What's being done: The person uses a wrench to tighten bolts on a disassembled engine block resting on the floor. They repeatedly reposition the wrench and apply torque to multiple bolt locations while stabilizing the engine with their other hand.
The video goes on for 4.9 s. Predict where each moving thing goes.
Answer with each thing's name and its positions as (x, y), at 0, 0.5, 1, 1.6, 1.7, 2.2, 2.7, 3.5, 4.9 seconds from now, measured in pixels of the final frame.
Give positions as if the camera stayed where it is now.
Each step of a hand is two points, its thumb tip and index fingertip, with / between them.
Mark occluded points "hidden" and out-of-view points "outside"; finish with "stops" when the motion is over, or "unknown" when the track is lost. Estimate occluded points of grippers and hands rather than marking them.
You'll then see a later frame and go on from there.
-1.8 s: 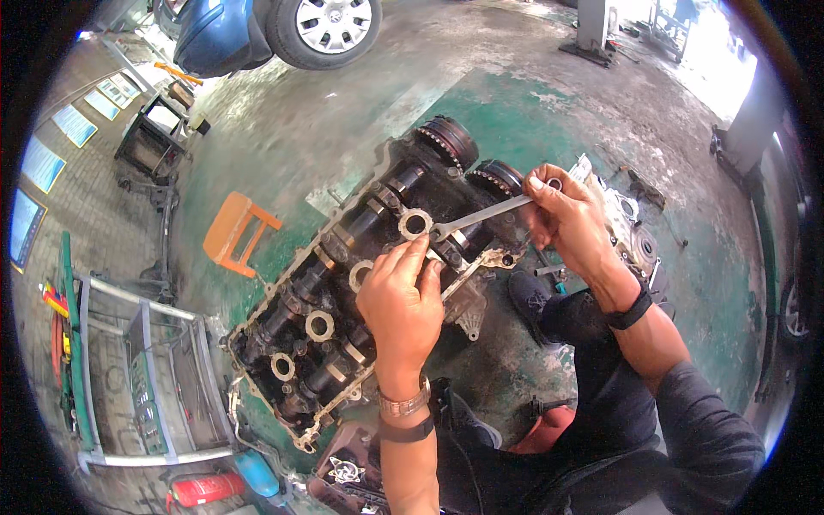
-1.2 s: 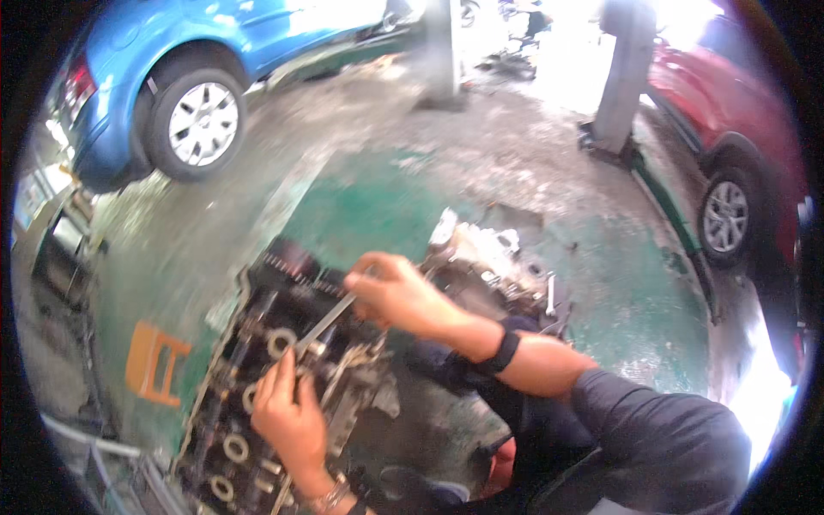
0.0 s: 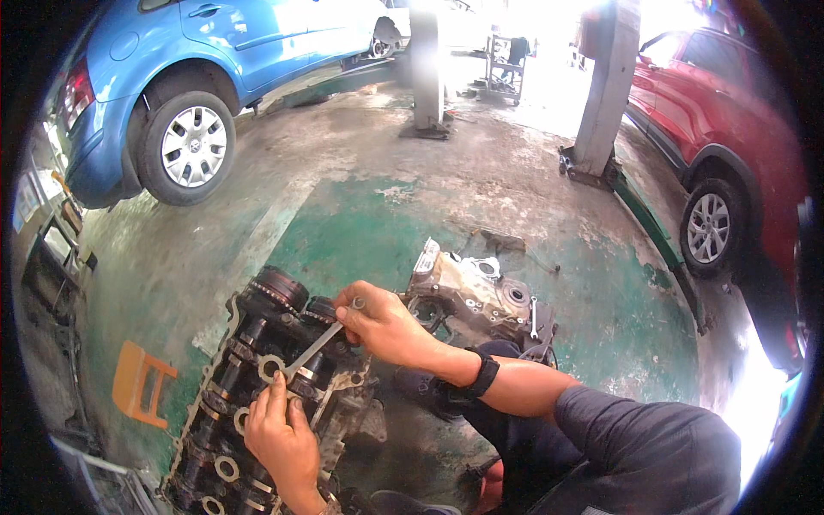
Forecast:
silver combination wrench: (323, 339) (323, 344) (334, 347) (344, 348) (345, 348) (345, 345) (345, 362) (344, 375) (331, 392)
right hand: (339, 309)/(339, 307) (343, 314)/(349, 316) (356, 327)/(363, 326) (369, 323)/(374, 331) (370, 323)/(374, 331) (372, 324)/(372, 331) (368, 355)/(366, 355) (372, 386)/(366, 376) (356, 428)/(342, 404)

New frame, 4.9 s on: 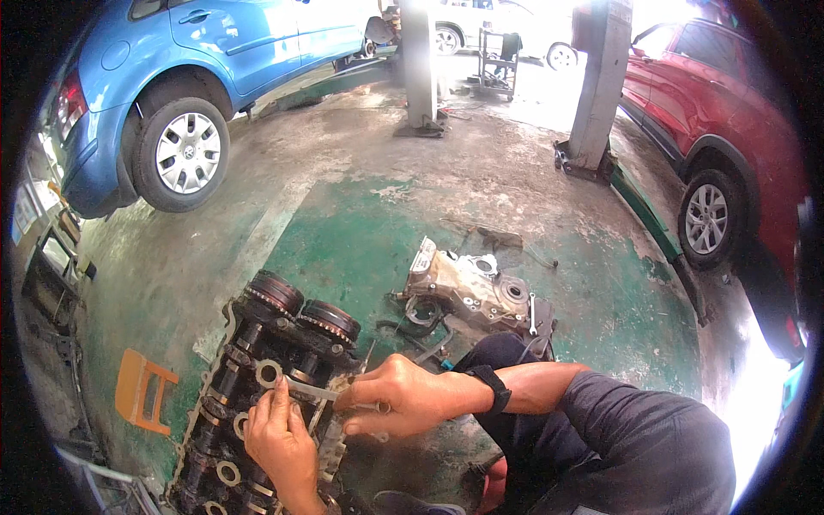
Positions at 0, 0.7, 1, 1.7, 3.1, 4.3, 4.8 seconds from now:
right hand: (353, 431)/(339, 408) (350, 445)/(330, 416) (349, 449)/(333, 424) (340, 442)/(338, 432) (353, 443)/(351, 431) (352, 431)/(350, 427) (348, 434)/(350, 427)

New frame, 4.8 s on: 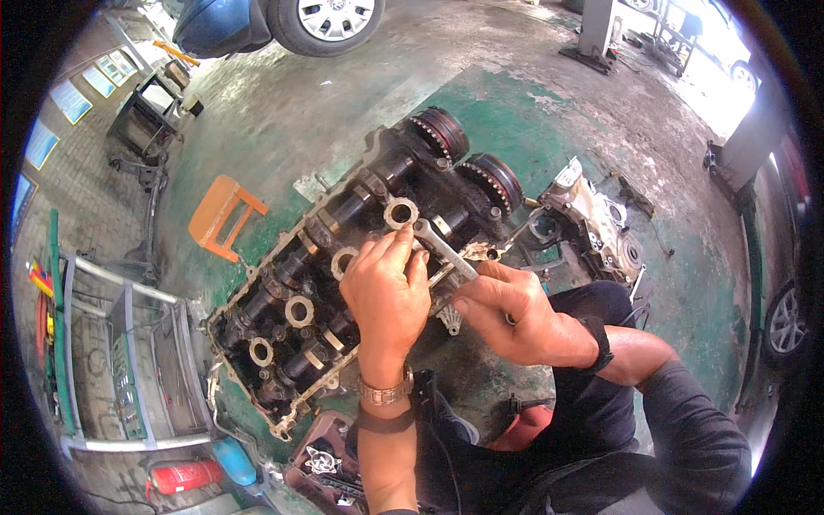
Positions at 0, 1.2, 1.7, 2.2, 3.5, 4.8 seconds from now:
silver combination wrench: (461, 267) (450, 278) (432, 281) (430, 278) (403, 324) (403, 317)
left hand: (421, 251)/(409, 225) (337, 271)/(343, 252) (346, 276)/(349, 260) (347, 275)/(352, 259) (352, 280)/(355, 267) (334, 287)/(343, 263)
right hand: (461, 309)/(467, 303) (471, 290)/(464, 274) (451, 290)/(445, 276) (447, 285)/(442, 274) (405, 393)/(401, 367) (412, 367)/(400, 332)

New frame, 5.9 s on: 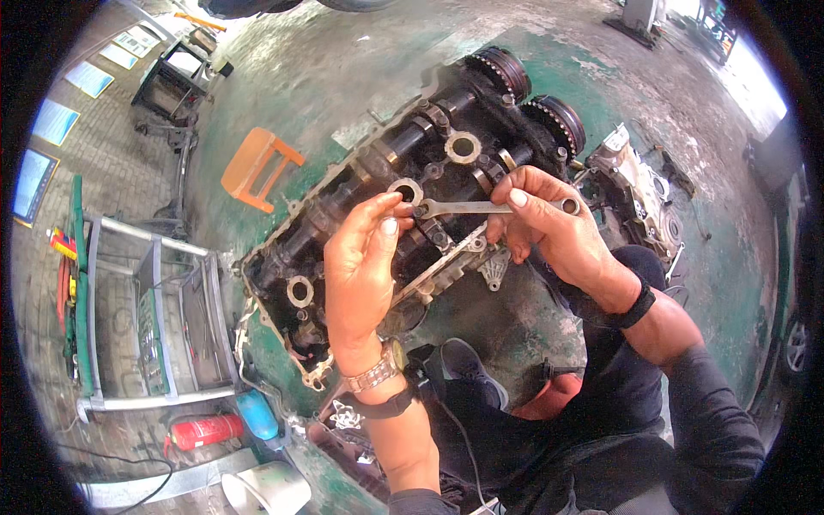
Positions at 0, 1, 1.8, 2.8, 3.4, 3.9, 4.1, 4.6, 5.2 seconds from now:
silver combination wrench: (494, 207) (488, 210) (479, 245) (438, 265) (447, 270) (477, 251) (507, 212) (490, 203) (486, 211)
right hand: (511, 188)/(495, 195) (507, 191)/(487, 203) (473, 272)/(464, 248) (419, 350)/(422, 280) (445, 337)/(447, 309) (494, 280)/(486, 264) (531, 196)/(514, 209) (523, 178)/(501, 196) (511, 189)/(494, 203)

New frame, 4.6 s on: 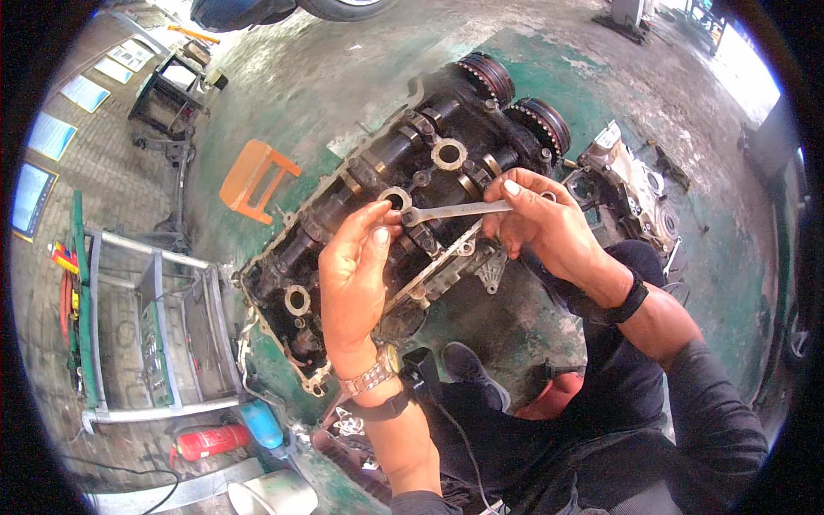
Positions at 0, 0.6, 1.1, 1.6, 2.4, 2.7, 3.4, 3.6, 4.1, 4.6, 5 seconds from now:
silver combination wrench: (478, 207) (475, 215) (482, 216) (477, 212) (472, 238) (472, 238) (447, 268) (431, 275) (405, 306) (491, 197) (473, 213)
left hand: (387, 227)/(389, 202) (387, 223)/(388, 202) (384, 228)/(391, 212) (386, 226)/(392, 207) (391, 227)/(396, 215) (394, 228)/(397, 215) (389, 225)/(397, 208) (384, 224)/(393, 202) (370, 224)/(379, 204) (377, 225)/(383, 204) (377, 225)/(384, 204)
right hand: (509, 180)/(488, 200) (498, 192)/(483, 207) (508, 198)/(478, 211) (505, 188)/(479, 204) (481, 248)/(470, 234) (481, 268)/(473, 232) (450, 344)/(441, 296) (436, 362)/(422, 305) (421, 372)/(430, 345) (511, 171)/(502, 189) (491, 190)/(481, 204)

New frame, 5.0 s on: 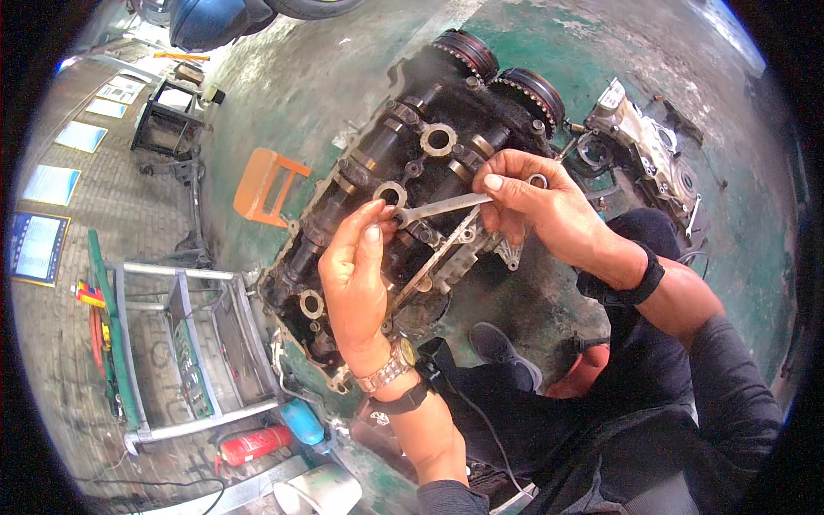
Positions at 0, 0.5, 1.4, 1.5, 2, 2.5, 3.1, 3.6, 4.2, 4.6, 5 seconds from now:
silver combination wrench: (469, 200) (473, 193) (469, 222) (468, 222) (465, 230) (452, 252) (435, 264) (485, 178) (472, 187) stops
left hand: (375, 224)/(380, 201) (378, 224)/(382, 201) (385, 225)/(392, 212) (387, 227)/(393, 214) (384, 224)/(393, 208) (383, 223)/(392, 211) (379, 224)/(390, 211) (378, 225)/(383, 207) (383, 226)/(389, 206) stops
right hand: (483, 173)/(477, 189) (491, 165)/(485, 181) (480, 230)/(476, 228) (481, 239)/(477, 232) (475, 272)/(472, 254) (453, 311)/(444, 285) (441, 332)/(430, 300) (507, 156)/(493, 171) (494, 151)/(484, 172) (491, 156)/(480, 172) (488, 162)/(478, 178)

